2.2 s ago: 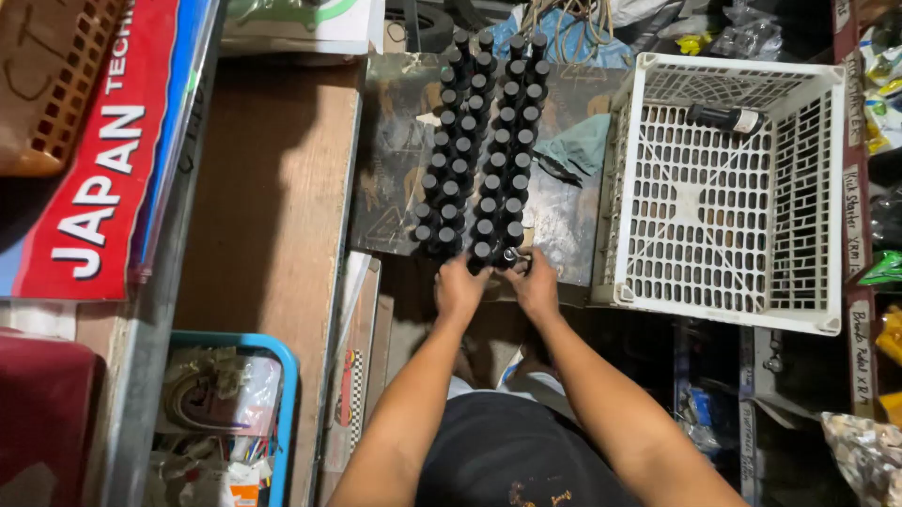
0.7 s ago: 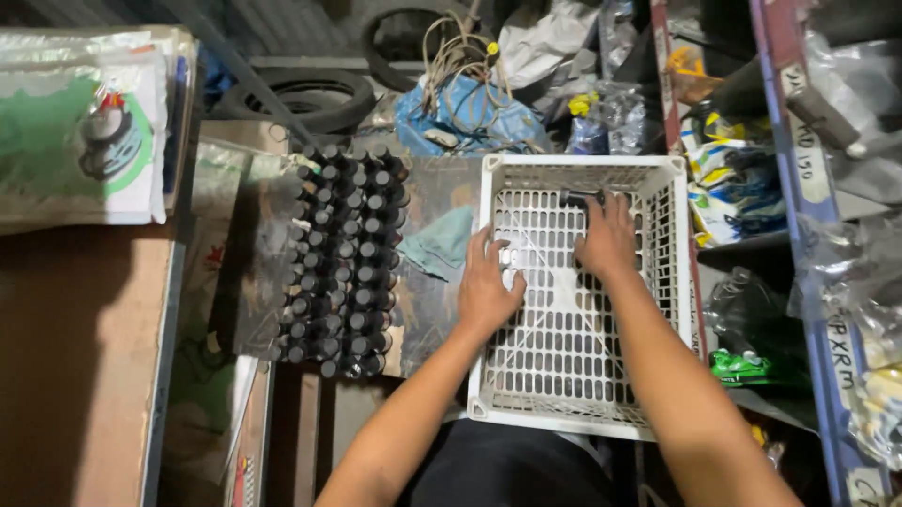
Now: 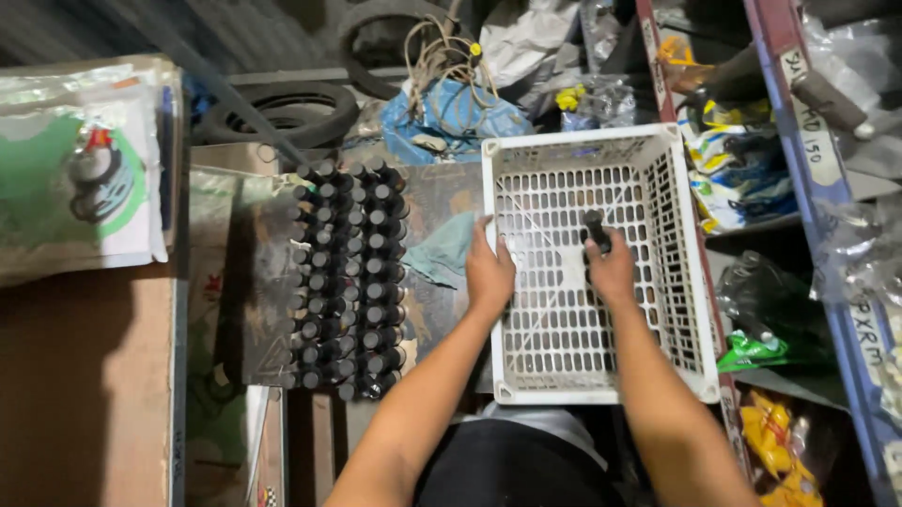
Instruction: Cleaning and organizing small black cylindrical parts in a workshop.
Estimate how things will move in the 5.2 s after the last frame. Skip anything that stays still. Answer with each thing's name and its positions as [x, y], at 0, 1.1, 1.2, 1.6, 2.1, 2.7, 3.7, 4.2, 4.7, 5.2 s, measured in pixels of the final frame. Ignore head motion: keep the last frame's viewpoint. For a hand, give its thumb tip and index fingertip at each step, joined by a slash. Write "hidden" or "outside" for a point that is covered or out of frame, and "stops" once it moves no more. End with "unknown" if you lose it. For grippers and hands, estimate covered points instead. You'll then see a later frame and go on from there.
grey-green cloth: [441, 251] [447, 270] [446, 273] [419, 281] [474, 320] [451, 346] [427, 293] [442, 289] [431, 307] [412, 294]
small black bottle with label: [598, 232] [331, 305] [330, 311] [378, 329] [433, 390] [435, 392] [390, 368] [383, 390] [375, 419] [364, 382]
left hand: [501, 244]/[490, 217] [359, 306]/[361, 300] [357, 307]/[365, 301] [409, 327]/[409, 324] [450, 358]/[461, 363] [453, 355]/[455, 371] [399, 311]/[426, 349] [396, 321]/[422, 366] [411, 347]/[440, 372] [404, 333]/[411, 351]
right hand: [589, 241]/[600, 230] [457, 287]/[469, 275] [446, 278]/[463, 276] [430, 289]/[435, 277] [501, 306]/[491, 319] [460, 336]/[441, 336] [440, 306]/[423, 340] [468, 287]/[441, 266] [440, 300]/[434, 317] [422, 312]/[406, 290]

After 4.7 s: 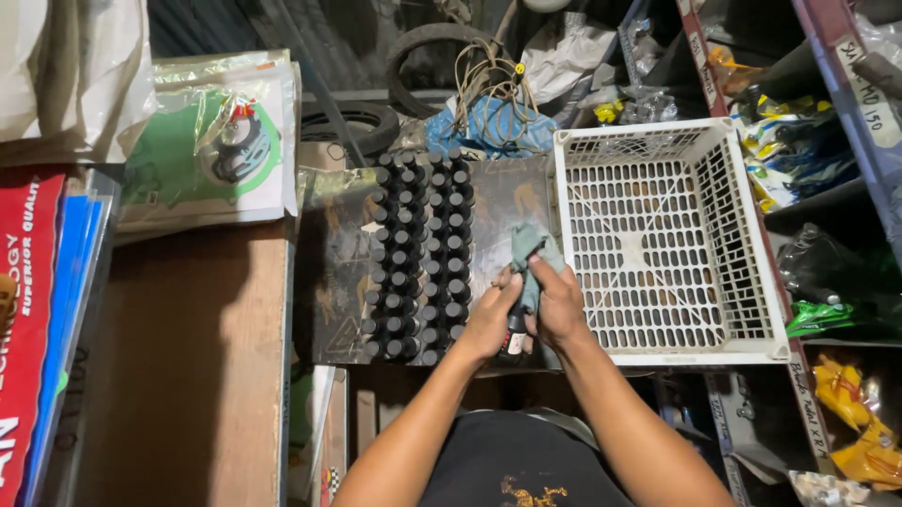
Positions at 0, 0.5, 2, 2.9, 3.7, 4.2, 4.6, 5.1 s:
grey-green cloth: [533, 253] [521, 239] [701, 256] [700, 234] [706, 258] [726, 232] [693, 241] [718, 225]
small black bottle with label: [519, 324] [497, 306] [658, 299] [676, 281] [673, 294] [677, 270] [679, 258] [706, 254]
left hand: [527, 279]/[544, 309] [507, 278]/[510, 297] [653, 277]/[658, 271] [672, 259]/[670, 258] [668, 267]/[677, 268] [683, 252]/[684, 270] [692, 255]/[684, 255] [703, 258]/[699, 282]
right hand: [536, 250]/[529, 267] [525, 257]/[505, 243] [681, 272]/[667, 262] [687, 252]/[680, 228] [683, 276]/[669, 268] [703, 237]/[698, 226] [689, 233]/[667, 225] [714, 214]/[687, 220]

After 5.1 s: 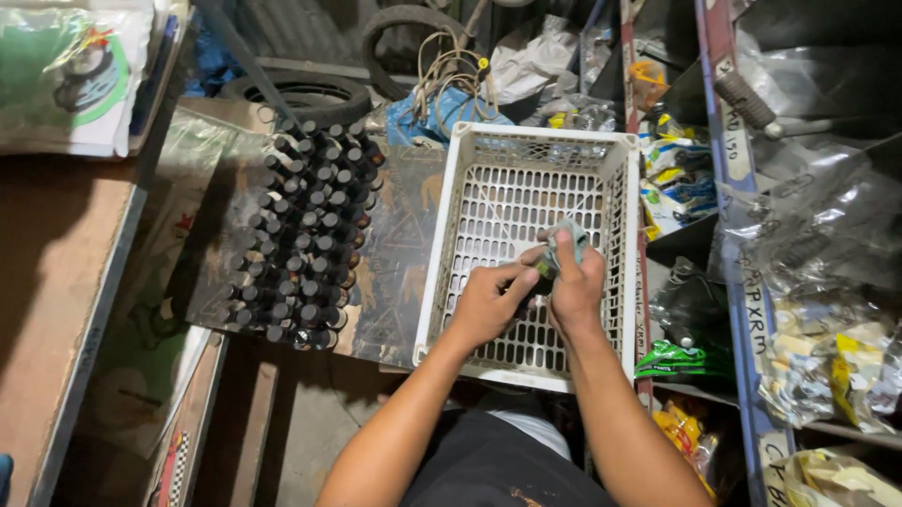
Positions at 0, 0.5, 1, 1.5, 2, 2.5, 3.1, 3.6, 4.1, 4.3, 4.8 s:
grey-green cloth: [567, 244] [539, 262] [539, 264] [542, 263] [552, 260] [570, 247] [535, 249] [531, 255] [539, 241] [546, 233] [537, 258]
small black bottle with label: [538, 270] [517, 281] [515, 275] [511, 285] [518, 278] [537, 273] [508, 250] [504, 246] [502, 246] [517, 254] [498, 246]
left hand: [532, 274]/[529, 300] [516, 257]/[528, 282] [519, 258]/[518, 286] [507, 250]/[517, 286] [505, 254]/[519, 296] [546, 288]/[548, 277] [524, 242]/[521, 234] [525, 246]/[508, 231] [526, 251]/[514, 238] [526, 260]/[524, 245] [521, 254]/[506, 240]
right hand: [563, 231]/[540, 235] [521, 260]/[519, 255] [522, 257]/[520, 254] [526, 253]/[525, 262] [536, 247]/[537, 248] [567, 230]/[540, 241] [516, 251]/[516, 292] [508, 274]/[503, 265] [527, 248]/[520, 237] [531, 244]/[527, 238] [511, 274]/[516, 257]

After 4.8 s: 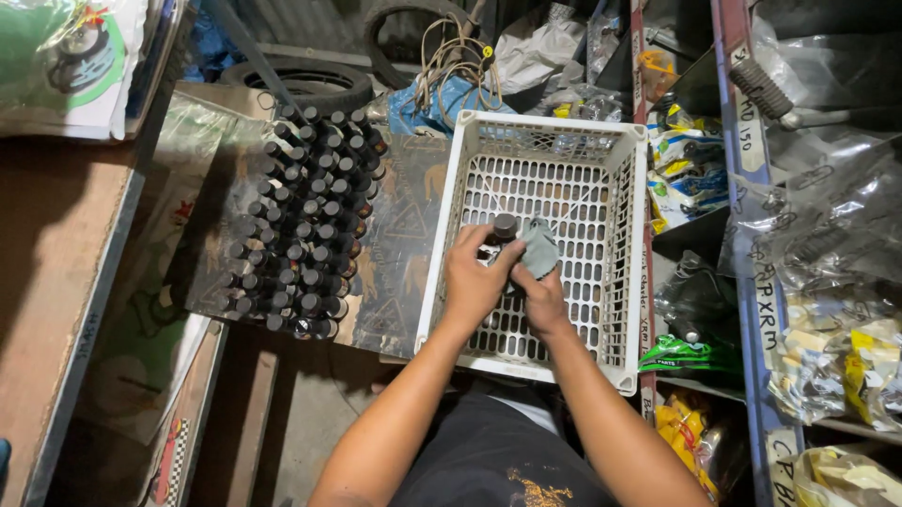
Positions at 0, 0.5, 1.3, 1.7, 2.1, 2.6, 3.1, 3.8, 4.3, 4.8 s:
grey-green cloth: [540, 249] [547, 244] [533, 250] [560, 243] [546, 261] [566, 249] [537, 277] [518, 212] [502, 169] [503, 184]
small black bottle with label: [500, 237] [504, 239] [500, 242] [514, 258] [504, 252] [520, 263] [518, 263] [503, 194] [488, 153] [471, 153]
left hand: [524, 245]/[509, 231] [501, 243]/[507, 227] [515, 258]/[505, 214] [525, 264]/[512, 236] [520, 259]/[511, 227] [525, 264]/[514, 246] [525, 271]/[521, 249] [518, 212]/[499, 185] [509, 181]/[484, 163] [497, 185]/[479, 162]
right hand: [514, 265]/[519, 248] [571, 236]/[536, 214] [519, 259]/[513, 252] [541, 242]/[542, 240] [527, 273]/[537, 254] [536, 243]/[552, 258] [518, 283]/[523, 260] [499, 214]/[504, 199] [489, 170]/[496, 166] [491, 190]/[494, 184]

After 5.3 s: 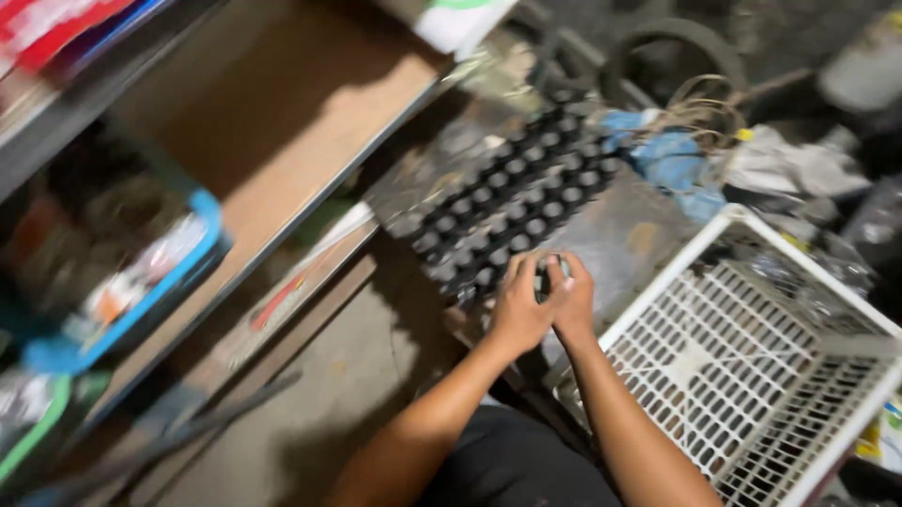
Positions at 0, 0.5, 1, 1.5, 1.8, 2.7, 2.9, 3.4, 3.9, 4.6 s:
grey-green cloth: [560, 269] [476, 284] [488, 288] [549, 297] [555, 297] [589, 288] [617, 302] [613, 299] [604, 328] [740, 398]
small black bottle with label: hidden [454, 267] [471, 271] [526, 292] [536, 291] [552, 290] [554, 294] [568, 294] [599, 270] [766, 356]
small black bottle with label: hidden hidden [486, 266] [542, 313] [555, 311] hidden hidden hidden hidden [603, 329]
left hand: [566, 285]/[549, 253] [458, 287]/[449, 252] [477, 280]/[474, 258] [530, 305]/[534, 282] [542, 300]/[547, 276] [555, 300]/[561, 283] [561, 301]/[564, 283] [571, 302]/[579, 286] [588, 272]/[586, 256] [731, 393]/[731, 374]
right hand: [549, 259]/[543, 261] [470, 301]/[476, 270] [485, 299]/[482, 280] [539, 308]/[545, 298] [552, 302]/[553, 292] [589, 276]/[589, 264] [627, 281]/[622, 266] [601, 296]/[603, 277] [622, 280]/[599, 296] [802, 367]/[756, 360]

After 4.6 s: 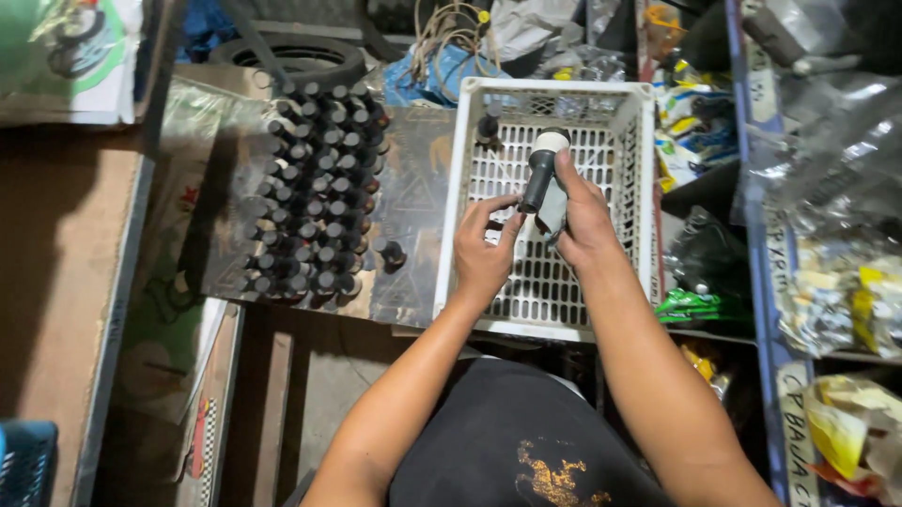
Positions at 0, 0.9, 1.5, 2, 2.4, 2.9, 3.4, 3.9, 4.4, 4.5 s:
grey-green cloth: [552, 211] [555, 234] [539, 236] [544, 244] [549, 232] [588, 197] [612, 194] [612, 150] [648, 182] [659, 179]
small black bottle with label: [543, 168] [540, 189] [510, 205] [490, 232] [490, 232] [560, 146] [574, 114] [576, 136] [605, 188] [609, 192]
left hand: [523, 213]/[515, 200] [571, 186]/[568, 164] [532, 208]/[525, 197] [512, 202]/[490, 246] [515, 208]/[496, 238] [514, 122]/[521, 114] [561, 128]/[581, 133] [561, 142]/[580, 143] [582, 196]/[601, 175] [578, 191]/[606, 189]
right hand: [563, 155]/[544, 175] [557, 181]/[542, 199] [532, 222]/[526, 209] [530, 231]/[517, 211] [520, 247]/[522, 214] [552, 202]/[572, 190] [568, 179]/[597, 166] [618, 155]/[634, 103] [671, 143]/[633, 161] [681, 152]/[645, 161]

